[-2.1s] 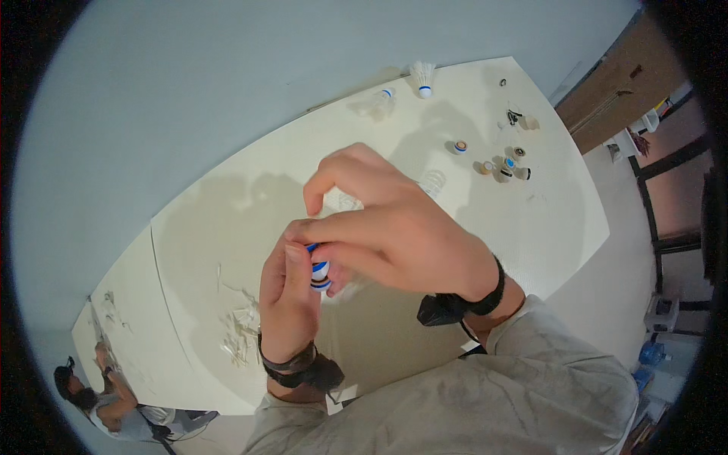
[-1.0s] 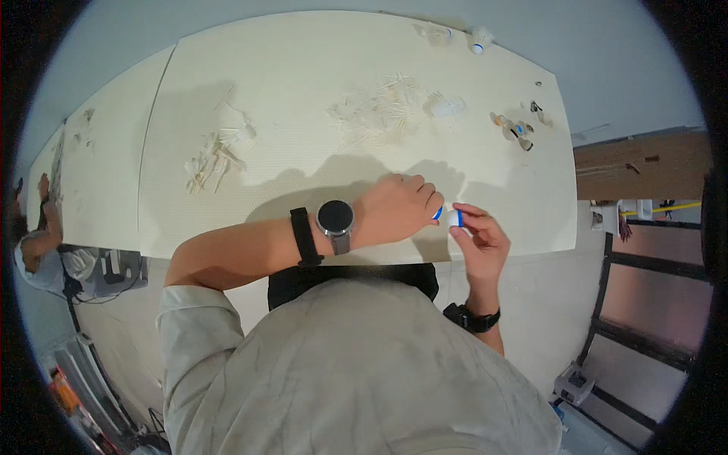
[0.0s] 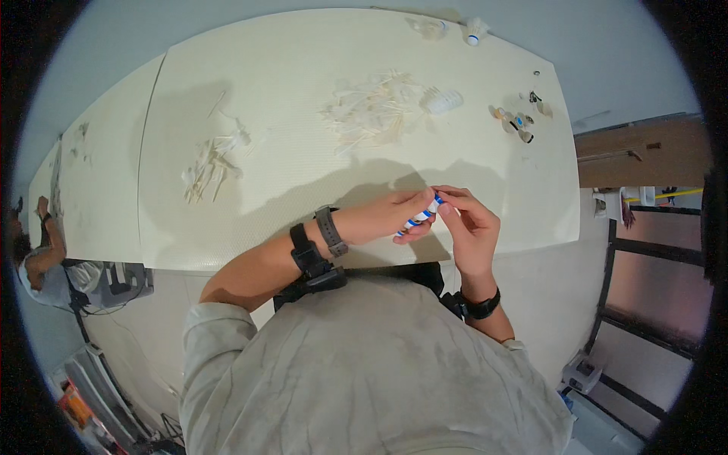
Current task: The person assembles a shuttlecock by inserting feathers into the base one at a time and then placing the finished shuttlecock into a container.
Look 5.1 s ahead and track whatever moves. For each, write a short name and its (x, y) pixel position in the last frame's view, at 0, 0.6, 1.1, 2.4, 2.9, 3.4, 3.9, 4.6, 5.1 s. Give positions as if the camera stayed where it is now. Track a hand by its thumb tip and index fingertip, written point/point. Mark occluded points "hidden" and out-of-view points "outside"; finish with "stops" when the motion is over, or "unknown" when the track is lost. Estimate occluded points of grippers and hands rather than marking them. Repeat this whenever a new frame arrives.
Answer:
white cork base with blue band: (436, 204) hidden hidden (403, 176) (406, 168) (403, 160) stops
stack of blue-banded cork bases: (414, 222) (432, 221) hidden (389, 190) (394, 182) (393, 174) (394, 177) stops
white plastic feather holder: (441, 101) (441, 101) (441, 101) (441, 101) (441, 101) (441, 101) (483, 125) (491, 133) (494, 137)
left hand: (433, 192)/(431, 228) (439, 227)/(419, 207) (408, 229)/(405, 211) (406, 150)/(403, 195) (405, 147)/(420, 183) (397, 132)/(408, 176) (397, 134)/(410, 174) (401, 133)/(408, 172) (403, 136)/(409, 173)
right hand: (439, 207)/(439, 195) (478, 186)/(485, 156) (458, 189)/(458, 174) (440, 141)/(437, 130) (441, 140)/(442, 133) (449, 91)/(464, 84) (471, 121)/(483, 113) (475, 128)/(483, 122) (478, 132)/(486, 127)

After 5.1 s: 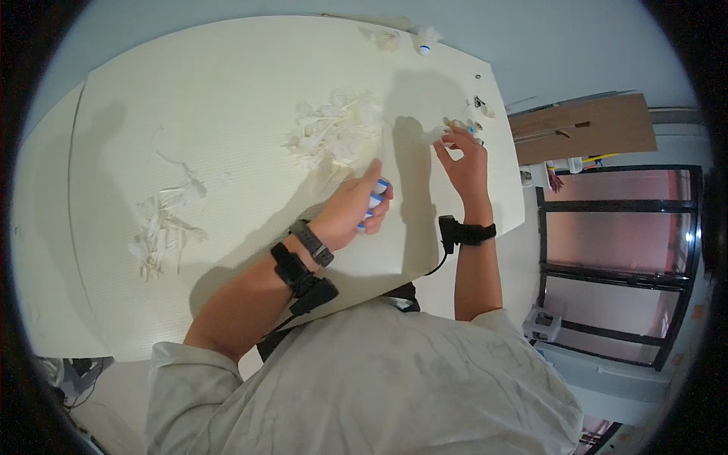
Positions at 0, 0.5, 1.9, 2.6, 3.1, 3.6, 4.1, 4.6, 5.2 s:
white plastic feather holder: (452, 148) (468, 133) (455, 161) (458, 172) (460, 167) (464, 167) (469, 174) (484, 173) (501, 173)
right hand: (437, 145)/(443, 139) (461, 140)/(467, 138) (445, 162)/(451, 154) (454, 176)/(460, 166) (454, 173)/(463, 160) (459, 174)/(468, 161) (461, 185)/(472, 166) (430, 148)/(441, 126) (495, 175)/(508, 164)

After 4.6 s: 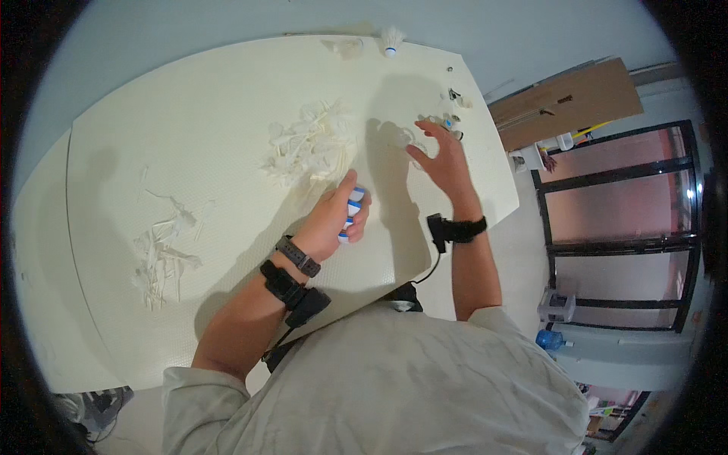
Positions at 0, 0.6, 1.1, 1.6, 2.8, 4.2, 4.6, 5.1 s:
white cork base with blue band: (357, 195) (359, 195) (357, 194) (356, 193) (355, 193) (368, 203) stops
stack of blue-banded cork bases: (347, 222) (349, 222) (348, 221) (347, 221) (347, 220) (358, 222) stops
white plastic feather holder: (470, 167) (488, 164) (475, 166) (461, 169) (434, 148) (419, 168) (384, 176) (381, 181)
left hand: (351, 172)/(365, 206) (353, 171)/(367, 206) (352, 173)/(364, 208) (350, 170)/(365, 205) (350, 171)/(364, 206) (362, 180)/(370, 217) stops
right hand: (410, 149)/(418, 126) (481, 166)/(492, 153) (454, 181)/(469, 149) (460, 172)/(471, 154) (429, 156)/(435, 139) (415, 176)/(416, 167) (382, 185)/(382, 179) (378, 194)/(381, 190)

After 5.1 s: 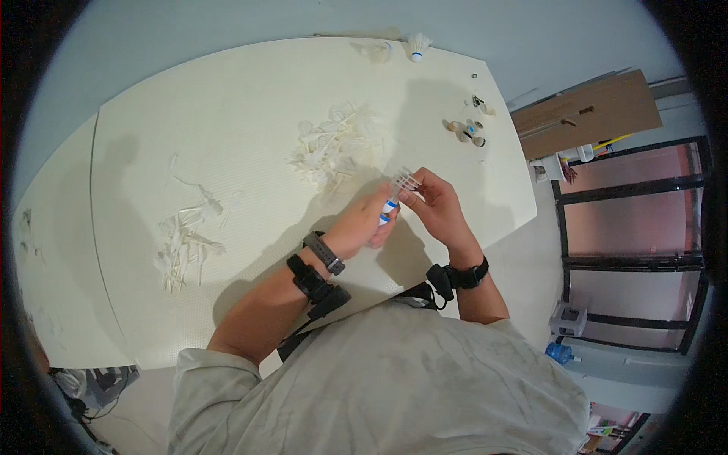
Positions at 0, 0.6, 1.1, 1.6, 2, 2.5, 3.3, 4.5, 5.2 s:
white cork base with blue band: (389, 207) (439, 133) (417, 116) (417, 116) (417, 116) (417, 116) (417, 116) (494, 188) (374, 270)
stack of blue-banded cork bases: (383, 221) (384, 213) (383, 211) (381, 214) (381, 216) (374, 215) (392, 210) (407, 143) (422, 141)
white plastic feather holder: (403, 183) (459, 126) (404, 107) (404, 107) (404, 107) (404, 107) (404, 107) (504, 177) (370, 261)
white plastic feather holder: hidden hidden (470, 133) (391, 188) (403, 186) (391, 213) (447, 146) (439, 139) (439, 139)
left hand: (385, 182)/(392, 219) (382, 175)/(408, 207) (378, 176)/(402, 209) (374, 172)/(390, 211) (373, 169)/(393, 208) (373, 168)/(389, 194) (417, 180)/(412, 197) (421, 110)/(417, 110) (367, 256)/(358, 229)
right hand: (399, 195)/(402, 191) (453, 133)/(451, 131) (470, 142)/(465, 137) (393, 195)/(394, 187) (406, 191)/(403, 180) (393, 217)/(392, 206) (436, 142)/(439, 137) (500, 186)/(496, 169) (386, 281)/(388, 249)

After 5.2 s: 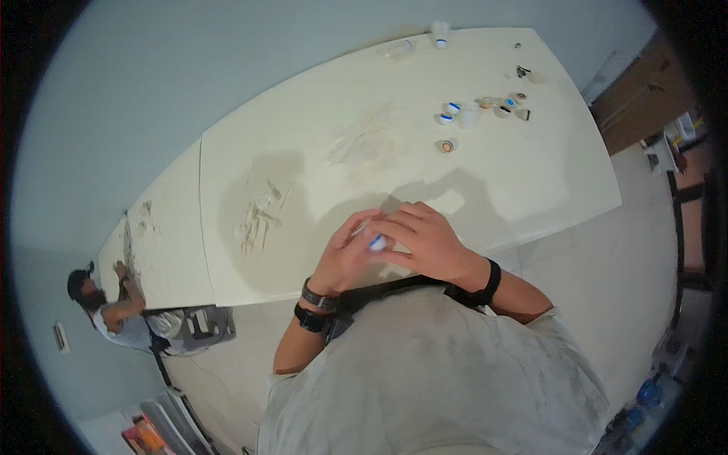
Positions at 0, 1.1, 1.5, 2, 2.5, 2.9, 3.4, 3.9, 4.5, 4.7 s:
white plastic feather holder: (369, 232) (207, 372) hidden hidden hidden hidden hidden hidden hidden (303, 286)
left hand: (370, 229)/(377, 208) (205, 396)/(205, 378) outside/(324, 453) (285, 336)/(320, 314) (292, 330)/(329, 313) (290, 317)/(336, 308) (303, 337)/(349, 325) (319, 347)/(364, 334) (317, 330)/(361, 323) (272, 291)/(319, 296)
right hand: (384, 253)/(375, 220) (663, 228)/(663, 280) (613, 94)/(632, 164) (499, 95)/(494, 126) (432, 134)/(418, 159) (413, 203)/(389, 226) (402, 235)/(377, 248) (400, 252)/(372, 256) (379, 245)/(348, 248) (397, 230)/(361, 233)

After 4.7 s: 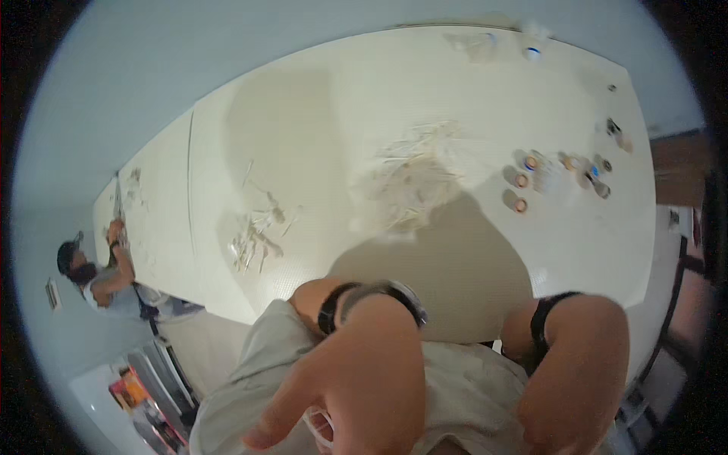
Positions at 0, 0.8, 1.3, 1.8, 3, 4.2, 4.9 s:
white plastic feather holder: (320, 425) (469, 294) (473, 259) (455, 209) (454, 212) (458, 216) (458, 218)
white feather: hidden (428, 133) (434, 96) (488, 165) (483, 179) (479, 188) (479, 185)
left hand: (290, 447)/(337, 439) (469, 326)/(487, 306) (493, 280)/(498, 261) (470, 217)/(463, 194) (465, 223)/(466, 196) (467, 224)/(465, 203) (468, 224)/(465, 206)
right hand: (443, 453)/(403, 453) (444, 135)/(438, 125) (443, 109)/(438, 103) (472, 173)/(469, 175) (466, 190)/(467, 188) (469, 197)/(479, 176) (474, 188)/(486, 191)

